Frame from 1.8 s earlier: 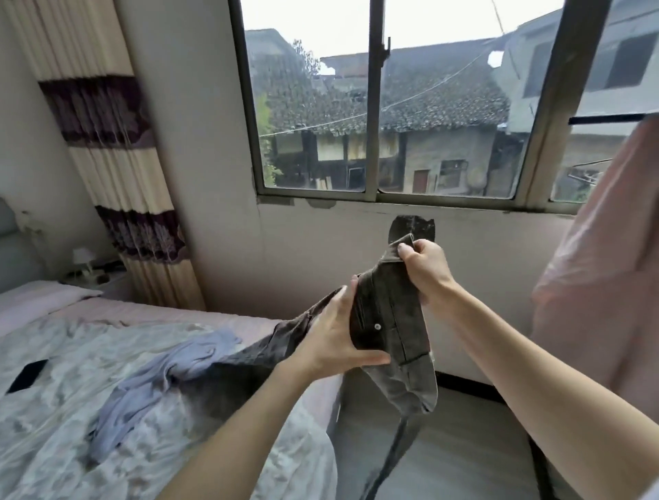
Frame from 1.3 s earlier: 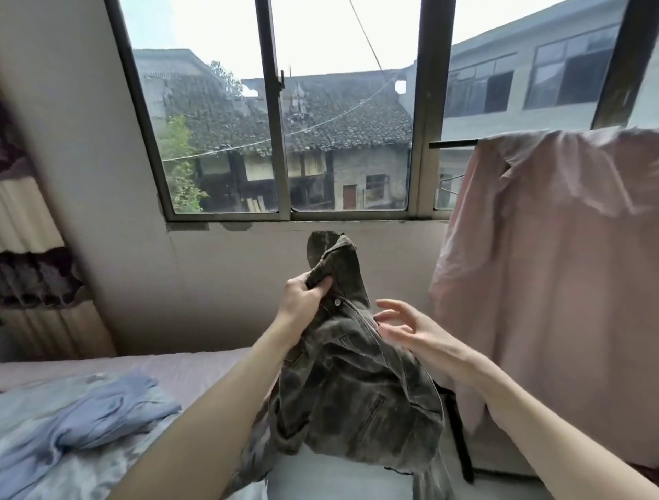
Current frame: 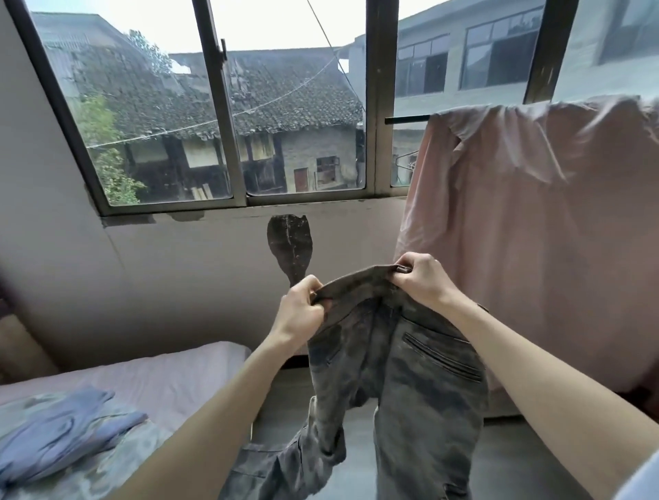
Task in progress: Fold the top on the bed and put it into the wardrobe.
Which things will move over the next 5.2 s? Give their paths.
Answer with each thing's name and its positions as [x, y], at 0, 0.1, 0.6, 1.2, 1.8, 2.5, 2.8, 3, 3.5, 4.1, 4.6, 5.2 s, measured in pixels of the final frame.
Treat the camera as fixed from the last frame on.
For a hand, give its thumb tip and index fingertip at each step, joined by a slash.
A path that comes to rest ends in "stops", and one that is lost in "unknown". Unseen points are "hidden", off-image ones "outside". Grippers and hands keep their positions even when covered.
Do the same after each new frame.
camouflage cargo trousers: [396, 376] [384, 382] [380, 372] [409, 302] [533, 311] [531, 383] [479, 367] [438, 369] [410, 415] [394, 424] [366, 414] [66, 453]
left hand: [327, 301]/[327, 301] [321, 290]/[327, 288] [333, 252]/[356, 239] [340, 171]/[345, 157] [471, 231]/[471, 234] [500, 238]/[539, 260] [464, 246]/[491, 259] [414, 249]/[414, 233] [392, 336]/[392, 346] [390, 326]/[396, 333] [330, 356]/[322, 319] outside
right hand: [384, 274]/[389, 273] [396, 295]/[406, 296] [449, 359]/[459, 352] [545, 216]/[547, 212] [635, 224]/[634, 225] [531, 280]/[534, 264] [509, 268]/[498, 256] [463, 284]/[453, 271] [424, 321]/[420, 311] [416, 328]/[419, 323] [371, 303]/[373, 284] [3, 298]/outside

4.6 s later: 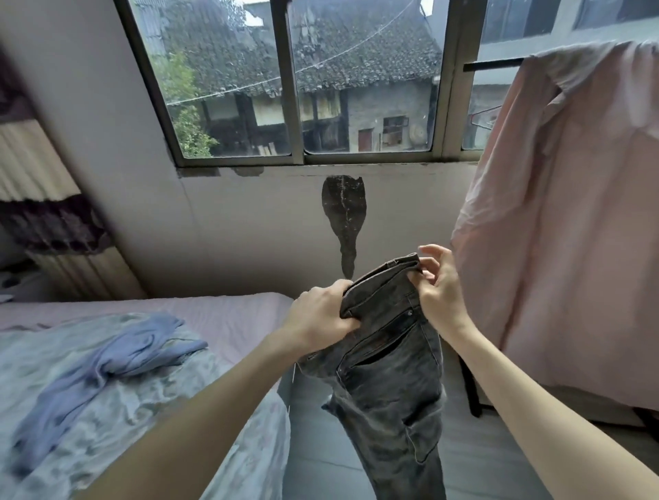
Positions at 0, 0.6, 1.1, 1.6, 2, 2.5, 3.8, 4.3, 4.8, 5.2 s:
camouflage cargo trousers: [389, 381] [124, 364] outside outside [93, 484] [92, 493] [136, 469] [122, 467] [106, 474] [72, 489]
left hand: [360, 319]/[356, 282] [11, 311]/[20, 304] outside outside outside [157, 454]/[164, 439] [204, 431]/[200, 413] [197, 465]/[199, 448] outside [55, 499]/[49, 487]
right hand: [411, 272]/[414, 252] [80, 229]/[67, 214] outside [23, 482]/[30, 471] [119, 473]/[128, 450] [217, 459]/[221, 457] [289, 427]/[296, 427] [246, 440]/[263, 432] [138, 499]/[143, 490] [74, 476]/[73, 462]

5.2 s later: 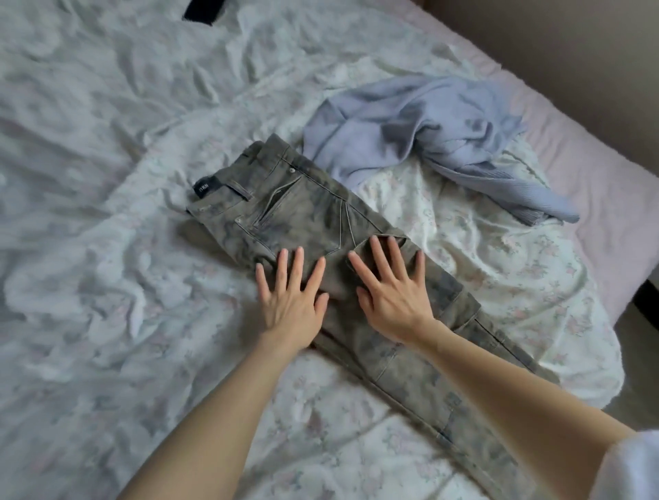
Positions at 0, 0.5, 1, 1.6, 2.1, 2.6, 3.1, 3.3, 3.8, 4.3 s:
camouflage cargo trousers: [345, 294] [332, 288] [338, 281] [412, 320] [416, 339] [399, 331] [391, 322] [355, 319] [223, 287] [373, 365]
left hand: [326, 290]/[318, 258] [269, 232]/[216, 199] [237, 188]/[234, 191] [353, 354]/[399, 327] [418, 386]/[413, 365] [349, 291]/[329, 274] [356, 283]/[341, 248] [307, 280]/[292, 244] [163, 254]/[138, 216] [366, 406]/[376, 349]
right hand: [360, 288]/[354, 255] [347, 274]/[355, 249] [348, 259]/[344, 244] [454, 248]/[436, 256] [472, 311]/[477, 272] [397, 333]/[386, 289] [399, 265]/[403, 243] [356, 249]/[361, 229] [252, 235]/[259, 233] [418, 275]/[407, 277]

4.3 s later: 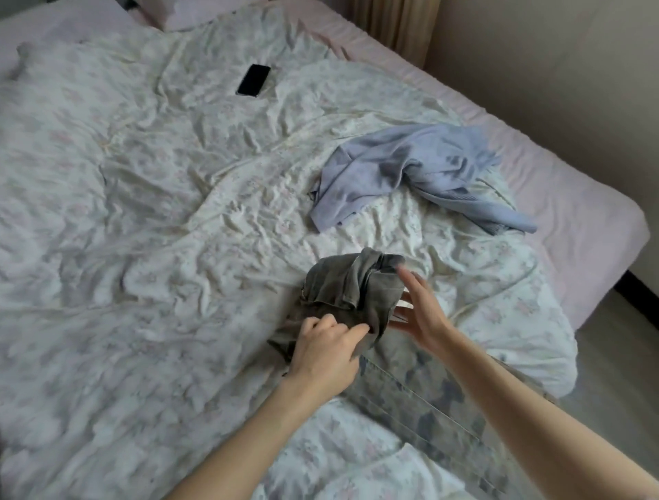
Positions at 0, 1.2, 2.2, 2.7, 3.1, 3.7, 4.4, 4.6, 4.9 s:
camouflage cargo trousers: [366, 325] [384, 357] [399, 352] [400, 378] [402, 379] [344, 493] hidden hidden hidden
left hand: [359, 344]/[367, 314] [337, 340]/[331, 328] [422, 399]/[412, 358] [370, 355]/[348, 333] [371, 356]/[350, 334] outside/[326, 448] unknown
right hand: [393, 267]/[393, 272] [393, 377]/[396, 356] [421, 318]/[415, 322] [438, 381]/[456, 373] [446, 383]/[454, 380] [402, 485]/[459, 310] unknown

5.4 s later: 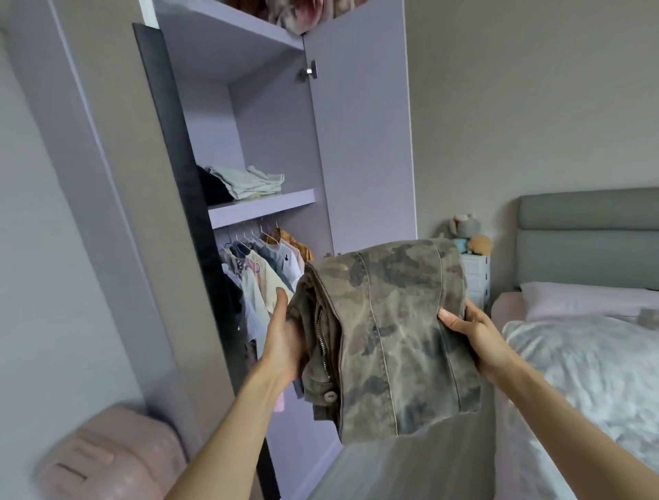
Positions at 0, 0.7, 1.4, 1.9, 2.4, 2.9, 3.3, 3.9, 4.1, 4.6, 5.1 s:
camouflage cargo trousers: [386, 338] [333, 223] [199, 163] [136, 169] [128, 188] [133, 191] [135, 190] [187, 180] [187, 180] hidden hidden
left hand: [287, 289]/[328, 295] [309, 207]/[289, 213] [180, 163]/[161, 150] [108, 158]/[87, 141] [121, 190]/[103, 183] [135, 198]/[109, 191] [125, 198]/[110, 195] [189, 207]/[176, 202] [208, 250]/[193, 247] [328, 478]/[312, 499] outside
right hand: [436, 313]/[430, 299] [353, 204]/[354, 205] [225, 161]/[226, 149] [153, 166]/[156, 149] [142, 196]/[132, 190] [151, 206]/[138, 192] [156, 205]/[144, 195] [212, 198]/[203, 192] [221, 242]/[220, 236] [309, 434]/[317, 450] outside

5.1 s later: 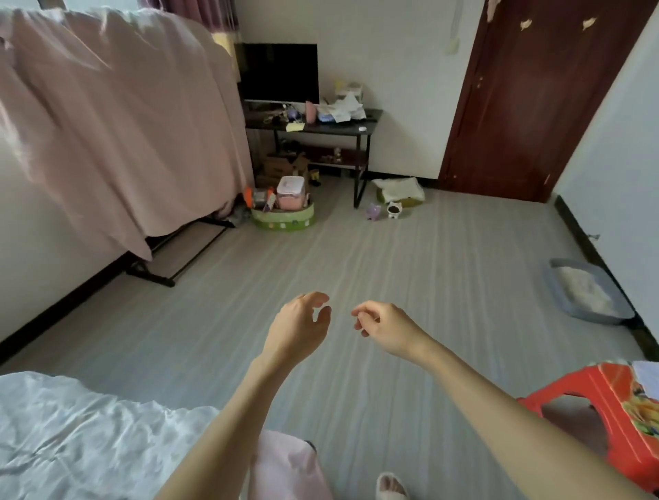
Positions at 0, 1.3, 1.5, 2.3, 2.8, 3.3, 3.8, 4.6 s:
left hand: [325, 304]/[327, 295] outside outside outside outside outside outside outside
right hand: [360, 311]/[350, 313] [31, 286]/[27, 299] outside outside outside outside outside outside

